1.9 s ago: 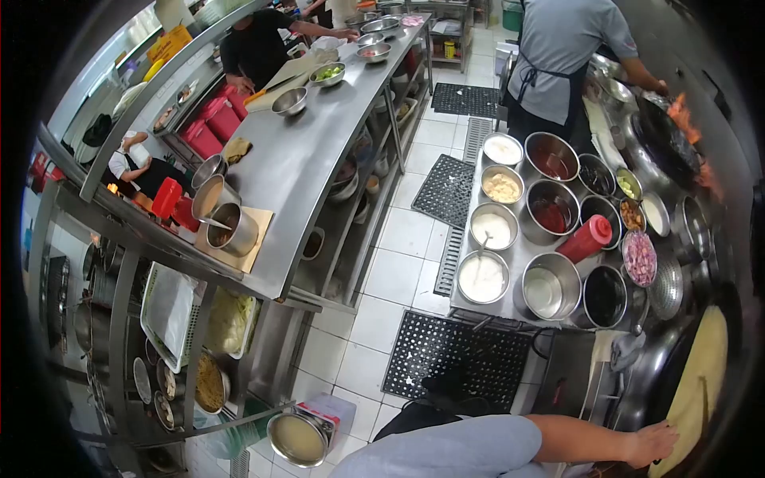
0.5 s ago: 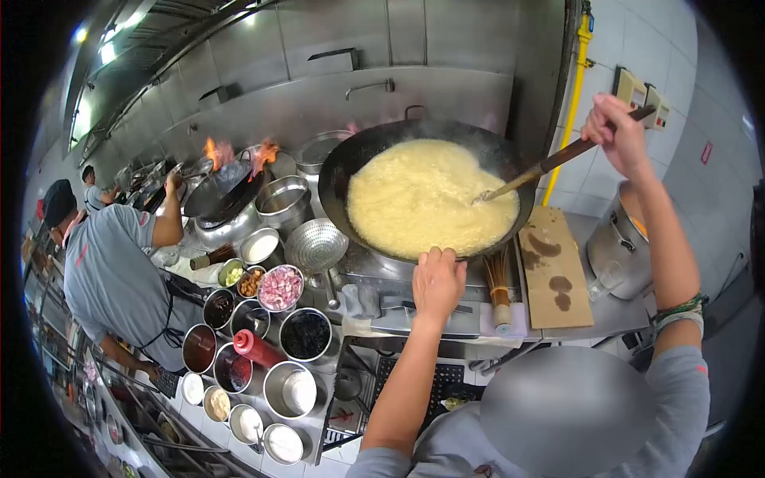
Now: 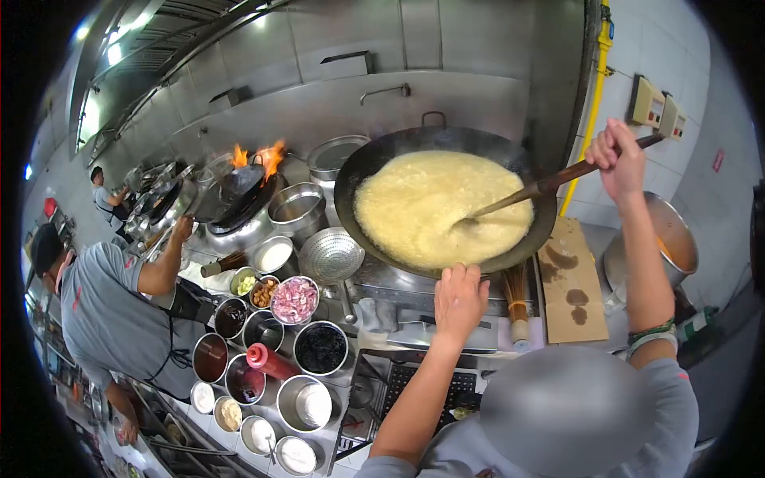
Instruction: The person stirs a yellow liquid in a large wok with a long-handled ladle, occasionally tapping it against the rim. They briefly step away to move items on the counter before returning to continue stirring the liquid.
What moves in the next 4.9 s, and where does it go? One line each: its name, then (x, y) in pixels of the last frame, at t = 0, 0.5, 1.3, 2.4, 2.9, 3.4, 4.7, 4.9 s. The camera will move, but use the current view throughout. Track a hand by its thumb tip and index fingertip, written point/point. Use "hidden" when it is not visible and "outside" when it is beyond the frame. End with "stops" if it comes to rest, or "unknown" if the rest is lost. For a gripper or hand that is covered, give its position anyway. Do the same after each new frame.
long wooden-handled metal ladle: (545, 185) (475, 198) (494, 216) (457, 225) (463, 201) (484, 201) (480, 213) (469, 208)
left hand: (484, 283)/(476, 278) (477, 284)/(475, 278) (486, 273)/(478, 263) stops
right hand: (613, 119)/(615, 144) (522, 195)/(517, 205) (580, 148)/(585, 163) (570, 162)/(571, 187) (533, 183)/(537, 202) (549, 176)/(553, 195) (601, 129)/(602, 154) (564, 160)/(564, 181)

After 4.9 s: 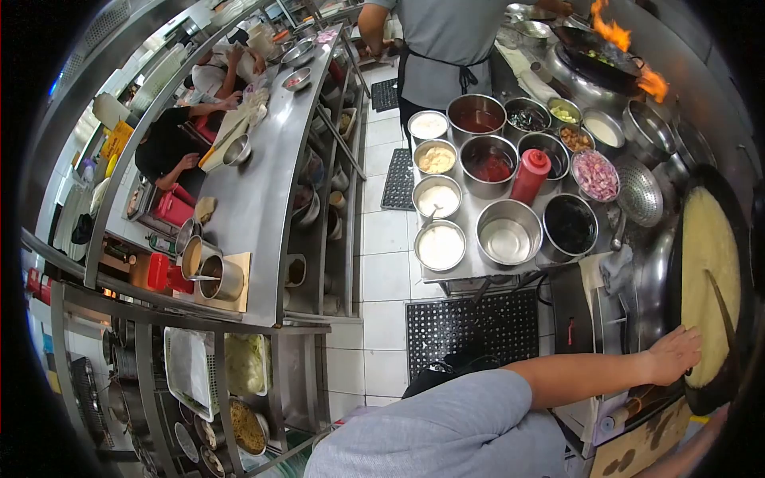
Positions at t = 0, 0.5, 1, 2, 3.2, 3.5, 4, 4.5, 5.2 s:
long wooden-handled metal ladle: (729, 329) (729, 338) (728, 367) hidden hidden hidden (727, 355) (749, 316) (722, 389)

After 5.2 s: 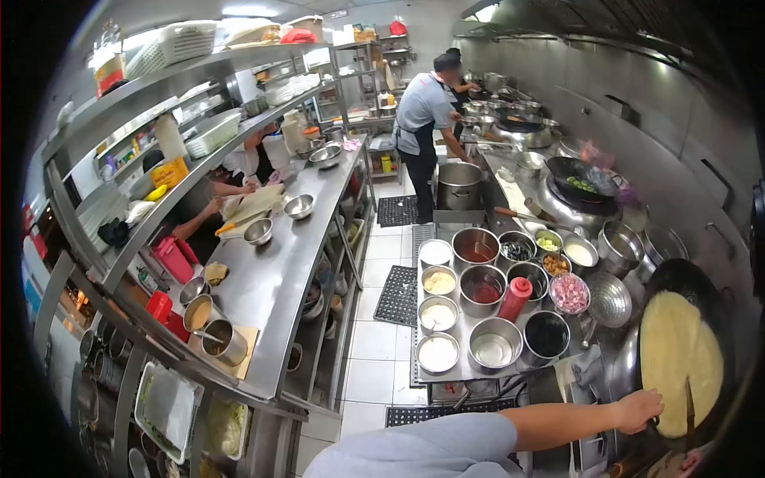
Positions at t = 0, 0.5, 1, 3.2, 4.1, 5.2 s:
long wooden-handled metal ladle: (691, 412) (705, 387) (714, 367) (704, 350) (705, 413) (721, 372)

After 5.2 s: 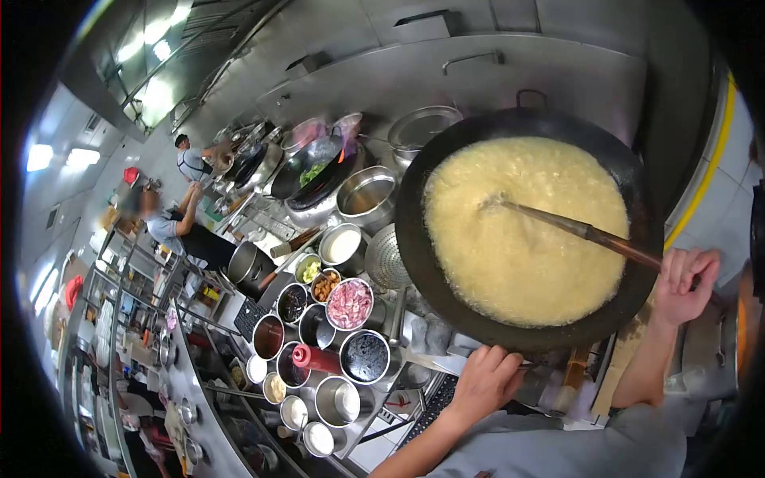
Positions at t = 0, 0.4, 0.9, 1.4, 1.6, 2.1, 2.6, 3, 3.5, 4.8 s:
long wooden-handled metal ladle: (586, 232) (583, 222) (628, 233) (664, 314) (673, 288) (624, 251) (547, 289) (589, 283) (624, 405) (550, 247)
left hand: (520, 371)/(520, 360) (517, 370)/(519, 360) (517, 381)/(514, 369) (512, 385)/(509, 373) (511, 385)/(506, 374) (515, 376)/(510, 366) (514, 377)/(510, 368) (516, 378)/(513, 366) (511, 387)/(510, 374) (513, 377)/(505, 370)
right hand: (716, 266)/(698, 275) (620, 282)/(615, 285) (680, 223)/(671, 248) unknown

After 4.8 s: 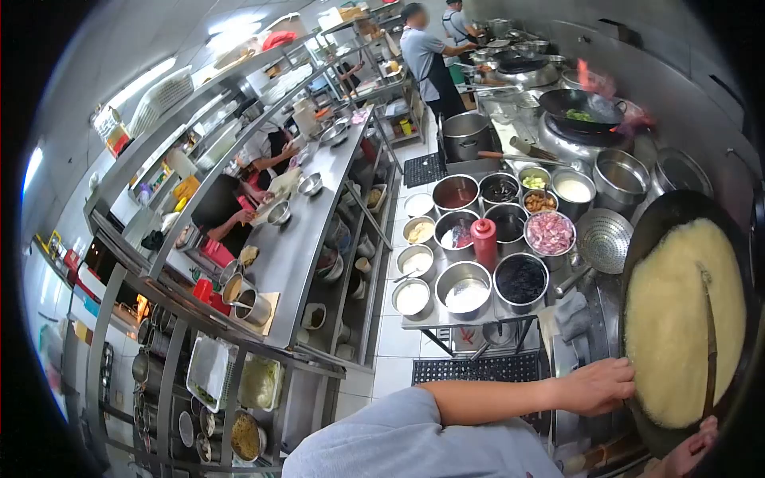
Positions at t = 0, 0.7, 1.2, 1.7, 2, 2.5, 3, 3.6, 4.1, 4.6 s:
long wooden-handled metal ladle: (712, 347) (669, 366) (668, 398) (664, 429) (697, 404) (716, 360) (674, 466) outside (692, 435) (715, 347)

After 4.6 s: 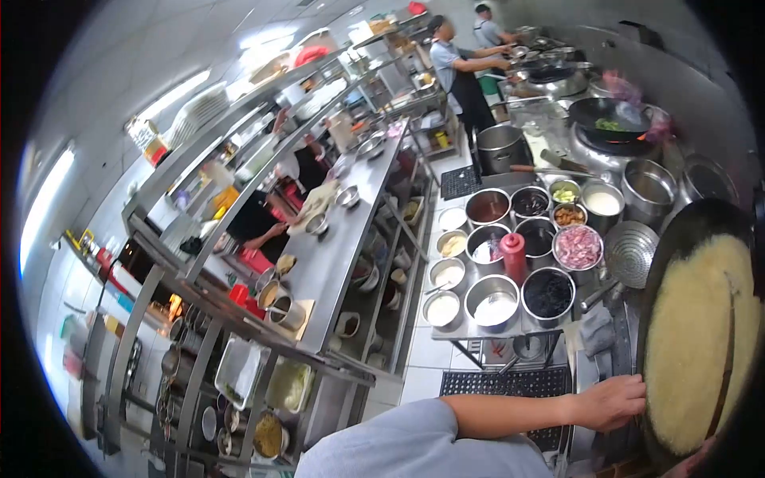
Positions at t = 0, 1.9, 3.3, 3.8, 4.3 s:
long wooden-handled metal ladle: (729, 364) (714, 402) hidden hidden (709, 377)

